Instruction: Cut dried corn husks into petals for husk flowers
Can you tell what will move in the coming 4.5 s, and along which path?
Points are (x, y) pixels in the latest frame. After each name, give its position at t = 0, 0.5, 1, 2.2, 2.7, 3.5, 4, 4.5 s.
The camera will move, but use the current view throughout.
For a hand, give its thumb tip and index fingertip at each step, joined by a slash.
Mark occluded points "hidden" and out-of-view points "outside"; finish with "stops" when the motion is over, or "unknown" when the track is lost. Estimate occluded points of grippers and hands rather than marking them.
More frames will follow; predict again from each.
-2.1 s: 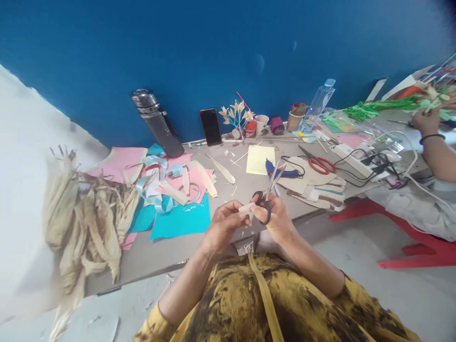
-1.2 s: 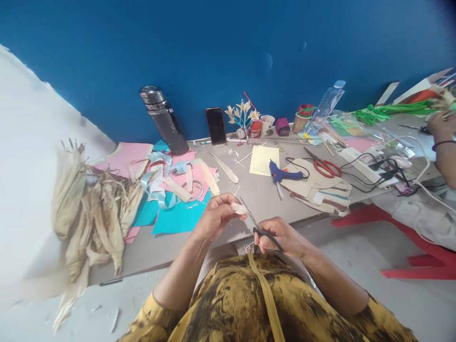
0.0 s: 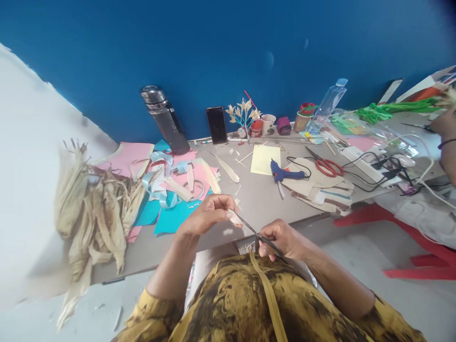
black-handled scissors: (257, 235) (269, 197) (262, 193) (249, 214) (250, 216) (251, 215) (251, 216) (249, 219)
small corn husk petal: (234, 218) (245, 200) (246, 205) (238, 189) (240, 191) (240, 192) (240, 193) (238, 189)
left hand: (236, 218)/(230, 217) (246, 205)/(239, 210) (247, 209)/(243, 213) (241, 195)/(236, 201) stops
right hand: (256, 252)/(266, 255) (251, 207)/(254, 202) (247, 204)/(250, 201) (241, 222)/(251, 235) (248, 224)/(250, 239) (250, 223)/(251, 239) (252, 221)/(250, 240) (245, 228)/(248, 241)

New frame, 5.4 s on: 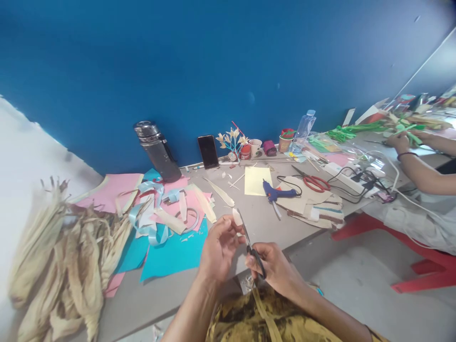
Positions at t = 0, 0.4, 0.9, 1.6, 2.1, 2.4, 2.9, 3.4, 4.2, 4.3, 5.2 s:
black-handled scissors: (251, 250) (253, 245) (267, 217) (261, 233) (255, 242) (254, 242) (256, 243) (255, 245) (252, 244) (253, 244) (253, 235)
small corn husk petal: (237, 219) (234, 215) (245, 219) (243, 222) (243, 219) (243, 218) (243, 220) (241, 223) (240, 217) (240, 217) (246, 224)
left hand: (234, 221)/(234, 227) (236, 218)/(230, 221) (248, 223)/(244, 228) (244, 221)/(241, 231) (245, 220)/(241, 231) (247, 219)/(241, 232) (246, 222)/(240, 232) (243, 222)/(239, 233) (244, 219)/(237, 229) (244, 219)/(238, 229) (247, 222)/(248, 231)
right hand: (241, 261)/(255, 274) (246, 255)/(255, 272) (248, 225)/(254, 218) (260, 237)/(256, 250) (252, 254)/(257, 267) (248, 254)/(258, 268) (254, 255)/(258, 271) (257, 252)/(255, 273) (249, 254)/(254, 269) (248, 254)/(255, 269) (253, 244)/(250, 255)

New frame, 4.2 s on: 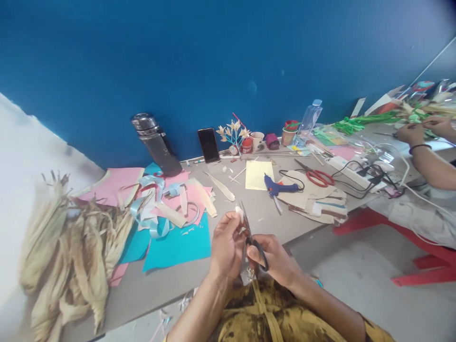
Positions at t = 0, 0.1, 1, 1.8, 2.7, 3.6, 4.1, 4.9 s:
black-handled scissors: (251, 239) (251, 239) (251, 231) (249, 216) (248, 212) stops
small corn husk petal: (239, 213) (239, 213) (245, 220) (228, 214) (250, 221) (253, 231) stops
left hand: (243, 214)/(236, 225) (243, 214)/(236, 225) (245, 218)/(247, 226) (230, 215)/(224, 224) (252, 223)/(249, 230) (241, 227)/(251, 234) (250, 232)/(251, 238) (256, 234)/(253, 238)
right hand: (247, 250)/(252, 263) (246, 250)/(253, 263) (251, 240)/(249, 250) (255, 224)/(253, 215) (250, 220)/(254, 230) (256, 224)/(260, 237) (256, 224)/(259, 237) (252, 231)/(257, 227)

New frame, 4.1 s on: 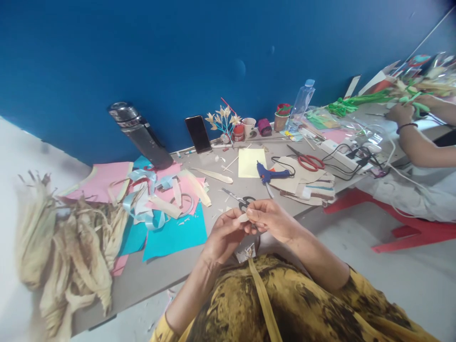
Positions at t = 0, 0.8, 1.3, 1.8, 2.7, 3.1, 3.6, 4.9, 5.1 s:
small corn husk petal: (243, 218) (244, 219) (242, 219) (244, 218) (248, 224) (249, 218) (242, 203) hidden hidden
left hand: (239, 220)/(242, 224) (247, 221)/(245, 224) (248, 222)/(245, 226) (247, 219)/(244, 224) (243, 214)/(246, 230) (236, 211)/(237, 226) (240, 201)/(238, 207) (237, 146)/(240, 151) (271, 214)/(281, 240)
right hand: (246, 212)/(249, 222) (242, 218)/(248, 214) (245, 217)/(248, 215) (247, 217)/(250, 213) (251, 220)/(257, 216) (254, 216)/(259, 211) (249, 200)/(252, 201) (251, 220)/(250, 226) (253, 218)/(246, 221)

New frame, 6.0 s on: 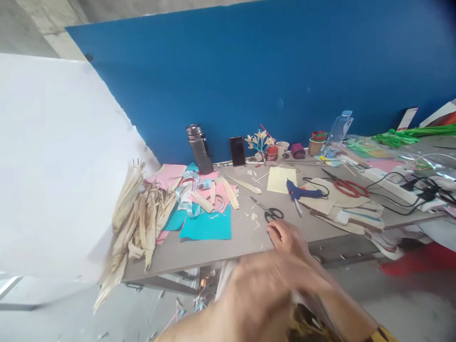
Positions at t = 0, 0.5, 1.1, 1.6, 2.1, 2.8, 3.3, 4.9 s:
pale corn husk strip: (212, 192) (222, 191) (234, 189) (235, 191) (236, 194) (240, 193) (240, 190) (235, 191)
left hand: (283, 275)/(297, 283) (216, 186)/(212, 187) (235, 181)/(230, 187) (236, 184)/(232, 191) stops
right hand: (274, 227)/(270, 231) (271, 228)/(269, 231) (235, 183)/(238, 185) (238, 177)/(238, 187) (236, 180)/(239, 190) (242, 180)/(244, 183) (241, 179)/(246, 182) unknown

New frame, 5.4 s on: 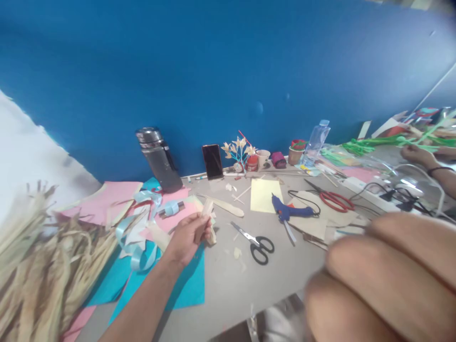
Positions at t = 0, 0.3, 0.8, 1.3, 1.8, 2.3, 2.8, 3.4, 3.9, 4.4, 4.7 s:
pale corn husk strip: (207, 211) (208, 214) (210, 222) (211, 224) (212, 233) (211, 233) (212, 233) (214, 222) stops
left hand: (213, 220)/(209, 224) (212, 218)/(209, 224) (217, 219)/(211, 229) (216, 222)/(212, 231) (216, 219)/(211, 229) (217, 218)/(211, 228) (217, 220)/(213, 230) (222, 229)/(216, 234) (219, 230)/(213, 234) (221, 229)/(214, 234) (215, 218)/(212, 228)

